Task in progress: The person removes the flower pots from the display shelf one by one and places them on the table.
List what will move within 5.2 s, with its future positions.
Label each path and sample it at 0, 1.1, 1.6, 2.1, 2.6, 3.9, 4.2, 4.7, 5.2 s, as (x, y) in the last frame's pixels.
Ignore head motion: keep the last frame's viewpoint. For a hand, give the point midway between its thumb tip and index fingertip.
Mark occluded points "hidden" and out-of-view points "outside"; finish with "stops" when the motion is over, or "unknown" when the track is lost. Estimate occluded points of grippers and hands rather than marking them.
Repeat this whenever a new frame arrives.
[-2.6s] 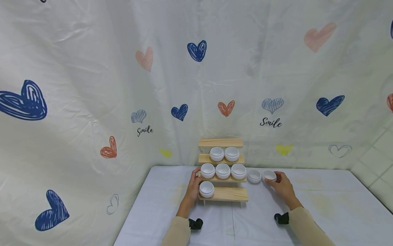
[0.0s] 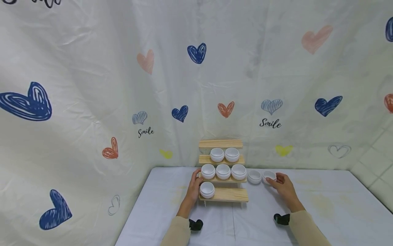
right hand: (279, 176) (274, 177) (260, 182) (246, 188) (230, 191) (215, 191) stops

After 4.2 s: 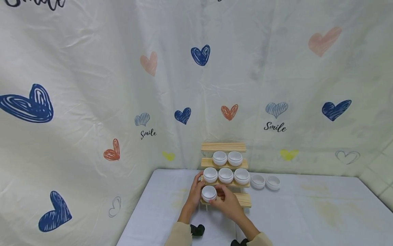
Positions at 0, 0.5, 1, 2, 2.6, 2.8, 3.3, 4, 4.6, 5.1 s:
small white ceramic flower pot: (209, 193) (209, 193) (209, 193) (211, 194) (213, 194) (214, 196) (218, 199) (232, 205) (244, 207) (251, 206)
right hand: (216, 195) (215, 195) (215, 195) (217, 196) (218, 196) (219, 196) (223, 200) (236, 206) (249, 207) (256, 206)

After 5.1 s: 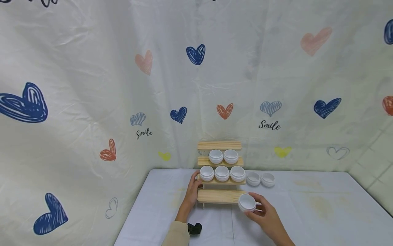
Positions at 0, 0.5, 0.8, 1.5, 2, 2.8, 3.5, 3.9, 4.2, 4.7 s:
small white ceramic flower pot: (247, 203) (251, 202) (253, 202) (255, 199) (255, 197) (256, 194) stops
right hand: (252, 202) (256, 202) (258, 201) (260, 200) (260, 198) (262, 195) stops

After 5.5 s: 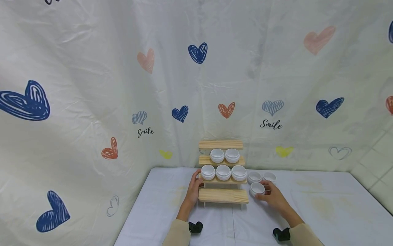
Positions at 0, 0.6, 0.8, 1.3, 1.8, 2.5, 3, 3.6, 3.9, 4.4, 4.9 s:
right hand: (263, 190) (263, 190) (264, 190) (263, 190) (263, 190) (269, 190) (268, 183) (257, 175) (252, 173) (247, 172) (245, 171)

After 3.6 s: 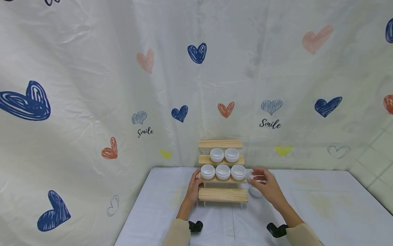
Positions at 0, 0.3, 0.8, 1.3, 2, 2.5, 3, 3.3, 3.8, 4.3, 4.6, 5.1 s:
small white ceramic flower pot: (238, 172) (238, 172) (238, 172) (238, 172) (239, 172) (239, 172) (240, 173) (240, 173) (242, 175) (244, 176) (246, 177) (248, 178)
right hand: (256, 174) (251, 172) (247, 171) (245, 170) (245, 171) (245, 172) (246, 173) (247, 173) (248, 175) (251, 177) (252, 177) (254, 179)

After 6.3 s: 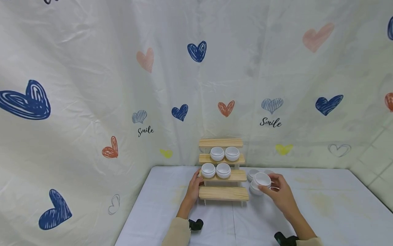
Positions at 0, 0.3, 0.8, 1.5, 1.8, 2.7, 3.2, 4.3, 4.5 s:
small white ceramic flower pot: (262, 180) (265, 181) (267, 183) (272, 186) stops
right hand: (269, 181) (271, 181) (274, 184) (279, 187) stops

